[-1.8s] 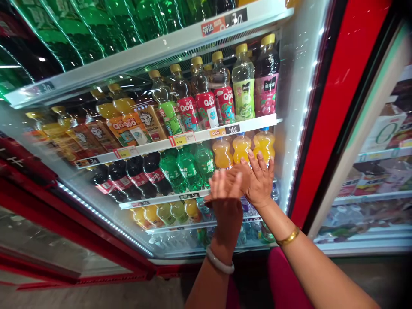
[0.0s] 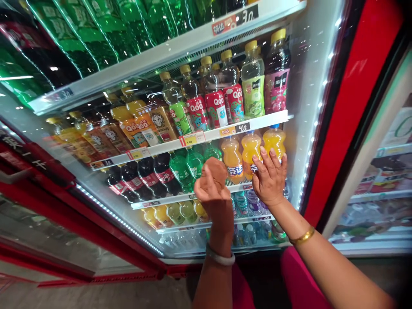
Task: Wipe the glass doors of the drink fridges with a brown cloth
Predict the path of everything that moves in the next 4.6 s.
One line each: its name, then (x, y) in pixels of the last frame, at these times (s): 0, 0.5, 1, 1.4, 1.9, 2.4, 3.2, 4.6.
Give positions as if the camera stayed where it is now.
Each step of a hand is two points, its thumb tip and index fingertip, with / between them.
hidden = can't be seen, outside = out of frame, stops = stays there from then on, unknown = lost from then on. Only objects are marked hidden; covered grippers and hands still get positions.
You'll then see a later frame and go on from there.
brown cloth: (216, 172) (196, 173) (207, 164) (210, 170) (214, 184) (207, 191) (197, 185) (190, 182)
left hand: (220, 187)/(209, 169) (202, 187)/(187, 170) (205, 179)/(190, 161) (208, 188)/(198, 169) (206, 198)/(202, 181) (200, 202)/(196, 188) (194, 194)/(185, 179) (189, 195)/(180, 182)
right hand: (254, 172)/(254, 158) (220, 166)/(214, 151) (222, 168)/(216, 153) (223, 169)/(217, 154) (224, 170)/(217, 155) (225, 171)/(216, 154) (207, 180)/(201, 165) (199, 188)/(193, 176)

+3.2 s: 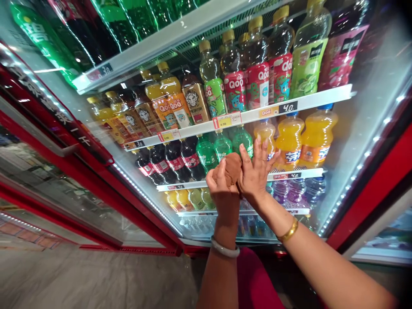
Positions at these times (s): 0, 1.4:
brown cloth: (231, 168) (222, 165)
right hand: (242, 163)/(242, 145) (232, 171)/(229, 157)

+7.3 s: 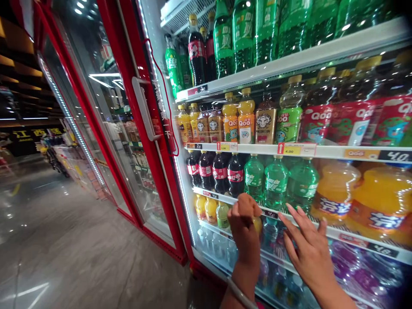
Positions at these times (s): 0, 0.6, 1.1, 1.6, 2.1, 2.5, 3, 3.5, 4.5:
brown cloth: (249, 207) (293, 218) (284, 224) (325, 229) (369, 234) (367, 243) outside outside outside
right hand: (288, 231)/(279, 215) (288, 232)/(303, 223) (292, 235)/(277, 223) (326, 238)/(313, 225) (370, 245)/(354, 227) (376, 257)/(360, 239) outside outside outside

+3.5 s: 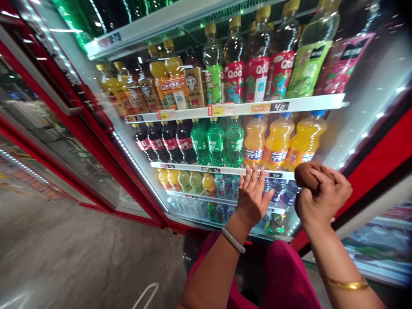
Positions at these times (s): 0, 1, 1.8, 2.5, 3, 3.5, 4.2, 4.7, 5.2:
brown cloth: (307, 176) (333, 179) (295, 200) (288, 188) (272, 187) (267, 184) (256, 199) (249, 196) (235, 199)
left hand: (271, 193)/(263, 170) (291, 195)/(284, 169) (286, 208)/(276, 181) (272, 207)/(265, 184) (264, 202)/(255, 181) (246, 192)/(245, 177) (234, 191)/(234, 178) (230, 193)/(231, 179) (218, 192)/(216, 179)
right hand: (307, 187)/(307, 171) (328, 190)/(342, 173) (297, 206)/(297, 195) (289, 200)/(290, 186) (273, 198)/(273, 184) (268, 193)/(269, 180) (260, 204)/(252, 193) (252, 201)/(246, 190) (239, 204)/(232, 193)

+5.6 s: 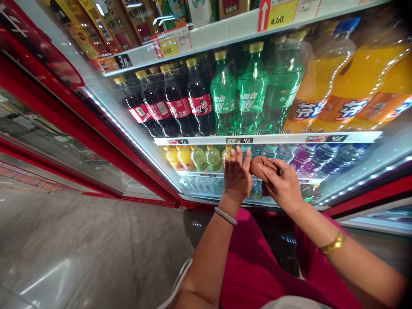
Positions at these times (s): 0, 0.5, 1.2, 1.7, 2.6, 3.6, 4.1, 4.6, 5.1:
brown cloth: (260, 167) (248, 169) (231, 154) (216, 156) (190, 153) (167, 158) (163, 160) (169, 169) (192, 158)
left hand: (248, 167)/(248, 150) (237, 169)/(233, 152) (222, 165)/(215, 150) (210, 164)/(203, 150) (189, 164)/(179, 151) (178, 165)/(167, 153) (170, 163)/(160, 152) (174, 168)/(162, 158) unknown
right hand: (267, 173)/(260, 165) (255, 172)/(248, 166) (235, 161)/(228, 152) (221, 162)/(215, 154) (196, 160)/(185, 154) (176, 163)/(162, 163) (168, 165)/(158, 164) (172, 174)/(164, 172) (199, 168)/(189, 168)

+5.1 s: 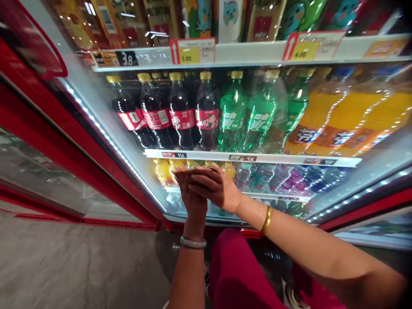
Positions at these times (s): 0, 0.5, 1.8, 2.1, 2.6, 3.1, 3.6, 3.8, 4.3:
brown cloth: (196, 176) (244, 178) outside outside outside outside outside outside outside
right hand: (203, 188)/(192, 187) (247, 181)/(236, 178) outside outside outside outside unknown

